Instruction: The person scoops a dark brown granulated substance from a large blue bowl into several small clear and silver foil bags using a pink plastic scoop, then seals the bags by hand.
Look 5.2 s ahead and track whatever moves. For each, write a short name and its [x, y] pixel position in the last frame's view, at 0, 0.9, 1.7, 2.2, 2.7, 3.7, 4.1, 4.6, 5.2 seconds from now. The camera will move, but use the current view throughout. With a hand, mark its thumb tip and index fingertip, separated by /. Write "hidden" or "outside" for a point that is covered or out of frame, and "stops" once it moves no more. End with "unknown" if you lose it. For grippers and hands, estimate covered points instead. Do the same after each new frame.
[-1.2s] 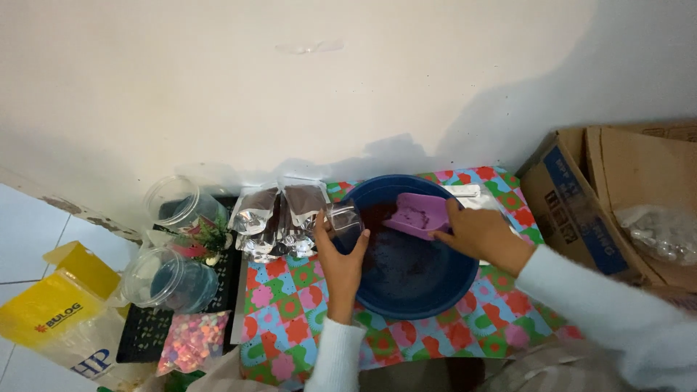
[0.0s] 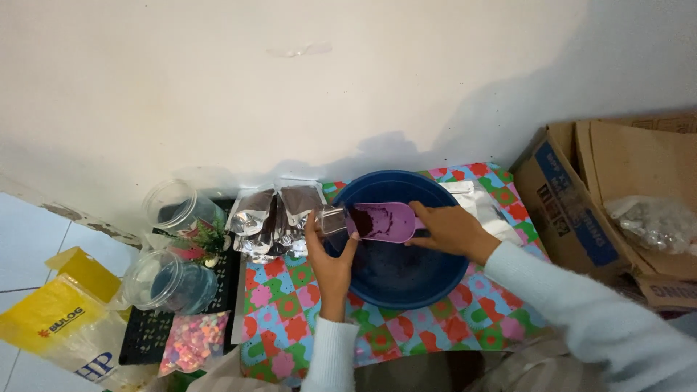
pink plastic scoop: [389, 221] [426, 202] [440, 193] [438, 194] [437, 193] [430, 196] [411, 203] [408, 175] [418, 221]
open clear and silver foil bag: [333, 228] [348, 228] [360, 231] [372, 235] [375, 237] [375, 237] [376, 236] [367, 236] [330, 229]
left hand: [357, 234]/[310, 211] [375, 238]/[323, 210] [383, 242]/[343, 205] [393, 248]/[355, 206] [396, 252]/[361, 208] [397, 252]/[362, 208] [397, 252]/[363, 207] [390, 246]/[347, 207] [358, 233]/[306, 215]
right hand: [406, 241]/[408, 210] [452, 225]/[455, 193] [481, 223]/[470, 172] [485, 213]/[465, 162] [484, 212]/[455, 157] [475, 213]/[445, 153] [449, 215]/[430, 171] [446, 200]/[435, 139] [439, 240]/[443, 206]

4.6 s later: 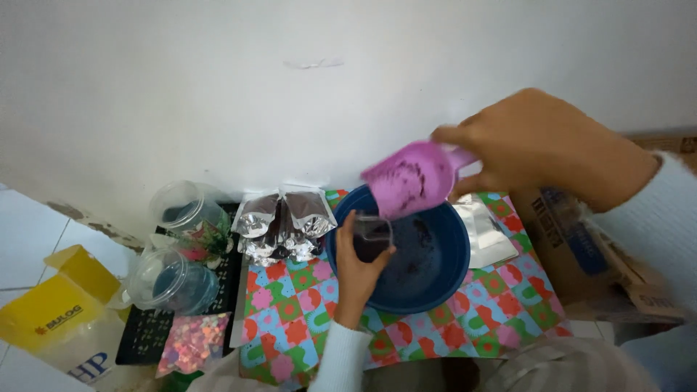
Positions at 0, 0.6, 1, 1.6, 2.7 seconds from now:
pink plastic scoop: [414, 177] [419, 226] [385, 233] [396, 226] [412, 229]
open clear and silver foil bag: [371, 237] [335, 230] [330, 233] [337, 236] [378, 238]
left hand: [393, 248]/[353, 209] [362, 235]/[312, 216] [354, 238]/[309, 219] [363, 242]/[318, 221] [398, 245]/[355, 220]
right hand: [450, 201]/[440, 146] [439, 245]/[443, 213] [409, 254]/[412, 226] [418, 247]/[424, 221] [419, 250]/[430, 226]

